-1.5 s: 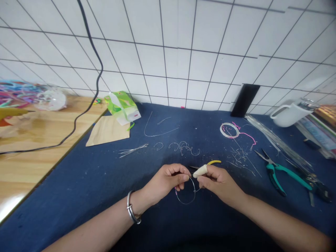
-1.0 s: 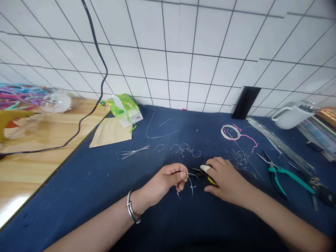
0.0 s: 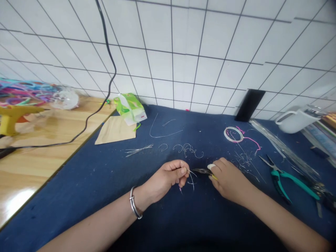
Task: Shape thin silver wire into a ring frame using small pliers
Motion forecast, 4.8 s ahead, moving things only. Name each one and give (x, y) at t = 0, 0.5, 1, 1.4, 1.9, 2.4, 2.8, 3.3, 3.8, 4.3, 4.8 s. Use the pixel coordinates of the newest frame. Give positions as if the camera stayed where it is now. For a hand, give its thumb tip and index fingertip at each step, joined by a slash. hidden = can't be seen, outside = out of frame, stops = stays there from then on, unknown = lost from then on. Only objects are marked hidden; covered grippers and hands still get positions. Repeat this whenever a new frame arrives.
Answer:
thin silver wire ring: (187, 183) (187, 184) (189, 186) (188, 188) (187, 192) (187, 186) (189, 184) (187, 183) (185, 196) (190, 199) (190, 197)
yellow-handled small pliers: (207, 172) (207, 176) (209, 177) (207, 178) (207, 178) (207, 176) (206, 175) (205, 176) (208, 181) stops
left hand: (187, 170)/(189, 173) (188, 169)/(189, 174) (190, 173)/(190, 176) (190, 176)/(190, 182) (191, 178)/(192, 183) (189, 172)/(192, 176) (188, 171)/(191, 170) (189, 171)/(189, 173) (191, 181)/(190, 183) (191, 186)/(190, 186) (190, 184)/(189, 185)
right hand: (213, 176)/(210, 172) (209, 181)/(207, 170) (209, 182)/(207, 172) (208, 183)/(205, 172) (209, 184)/(208, 174) (207, 180)/(207, 172) (206, 181)/(206, 176) (206, 182)/(206, 175) (213, 182)/(210, 175) (210, 187)/(209, 176) (205, 189)/(204, 174)

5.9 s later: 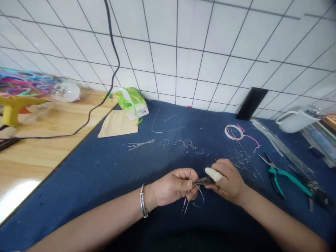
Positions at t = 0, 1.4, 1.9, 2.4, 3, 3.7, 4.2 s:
thin silver wire ring: (189, 197) (191, 178) (188, 170) (191, 173) (196, 185) (197, 188) (194, 193)
yellow-handled small pliers: (207, 181) (213, 174) (224, 170) (209, 172) (209, 174) (211, 174) (210, 177)
left hand: (194, 184)/(194, 185) (187, 176)/(195, 179) (183, 170)/(190, 170) (190, 169)/(191, 174) (194, 173)/(194, 176) (194, 176)/(194, 178) (195, 180)/(194, 184)
right hand: (207, 186)/(206, 172) (215, 180)/(213, 176) (227, 175)/(223, 169) (211, 179)/(211, 175) (209, 182)/(209, 168) (211, 183)/(208, 167) (210, 185)/(208, 168)

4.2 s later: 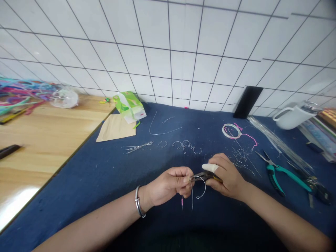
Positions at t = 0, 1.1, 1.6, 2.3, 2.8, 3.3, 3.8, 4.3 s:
thin silver wire ring: (190, 193) (190, 198) (188, 207) (188, 207) (191, 201) (190, 198) (188, 174) (187, 178)
yellow-handled small pliers: (206, 176) (207, 179) (207, 185) (207, 183) (207, 181) (206, 180) (206, 165) (206, 176)
left hand: (191, 179)/(190, 184) (193, 185)/(191, 187) (195, 195)/(192, 197) (193, 193)/(190, 196) (194, 187)/(192, 190) (194, 186)/(192, 188) (186, 165)/(186, 170) (187, 166)/(189, 170)
right hand: (207, 184)/(204, 167) (208, 186)/(207, 172) (209, 194)/(207, 176) (209, 193)/(204, 174) (208, 190)/(205, 173) (207, 188)/(206, 172) (206, 171)/(206, 162) (202, 170)/(196, 156)

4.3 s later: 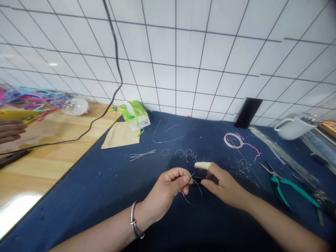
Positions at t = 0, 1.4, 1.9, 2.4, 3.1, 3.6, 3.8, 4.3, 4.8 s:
left hand: (190, 176)/(192, 180) (186, 174)/(186, 175) (186, 176)/(185, 177) (188, 178)/(189, 178) (188, 177)/(188, 178) (187, 176)/(187, 178) (188, 176)/(187, 178) (190, 179)/(191, 178) (189, 181)/(190, 183)
right hand: (204, 181)/(198, 165) (194, 174)/(191, 178) (194, 174)/(194, 180) stops

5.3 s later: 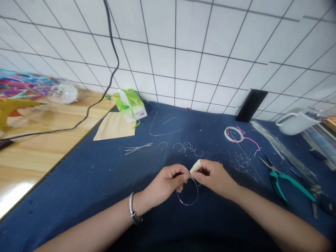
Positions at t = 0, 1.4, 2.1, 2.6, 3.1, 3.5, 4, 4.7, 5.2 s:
thin silver wire ring: (187, 190) (189, 189) (188, 183) (188, 186) (187, 189) (189, 190) (189, 187) (187, 189) (186, 191)
yellow-handled small pliers: hidden (212, 169) (206, 174) (206, 176) (206, 179) stops
left hand: (189, 176)/(189, 179) (189, 174)/(190, 180) (187, 169)/(186, 176) (189, 174)/(188, 180) (190, 176)/(188, 181) (190, 178)/(188, 186) (189, 175)/(188, 180) stops
right hand: (193, 175)/(194, 178) (218, 176)/(214, 173) (204, 185)/(205, 169) (205, 187)/(205, 172) (206, 191)/(205, 174) (206, 192)/(206, 174) (206, 189)/(207, 173) stops

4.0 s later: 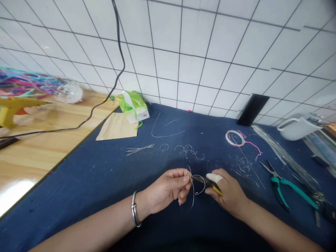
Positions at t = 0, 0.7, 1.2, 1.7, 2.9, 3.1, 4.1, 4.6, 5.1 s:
thin silver wire ring: (190, 190) (188, 192) (187, 194) (186, 205) (182, 219) (182, 222) (189, 186) (180, 171) (178, 167)
yellow-handled small pliers: (207, 182) (207, 182) (207, 182) (207, 188) (206, 198) (206, 200) (206, 183) (204, 182) (204, 182)
left hand: (190, 177)/(189, 183) (189, 178)/(189, 181) (190, 178)/(189, 182) (189, 189)/(189, 191) (190, 204)/(189, 204) (191, 208)/(191, 208) (188, 173)/(187, 177) (176, 162)/(176, 163) (173, 160)/(174, 161)
right hand: (207, 192)/(208, 176) (207, 191)/(209, 177) (207, 192)/(209, 176) (208, 201)/(207, 180) (208, 207)/(207, 191) (209, 208)/(209, 193) (207, 188)/(204, 177) (187, 190)/(190, 173) (183, 178)/(185, 161)

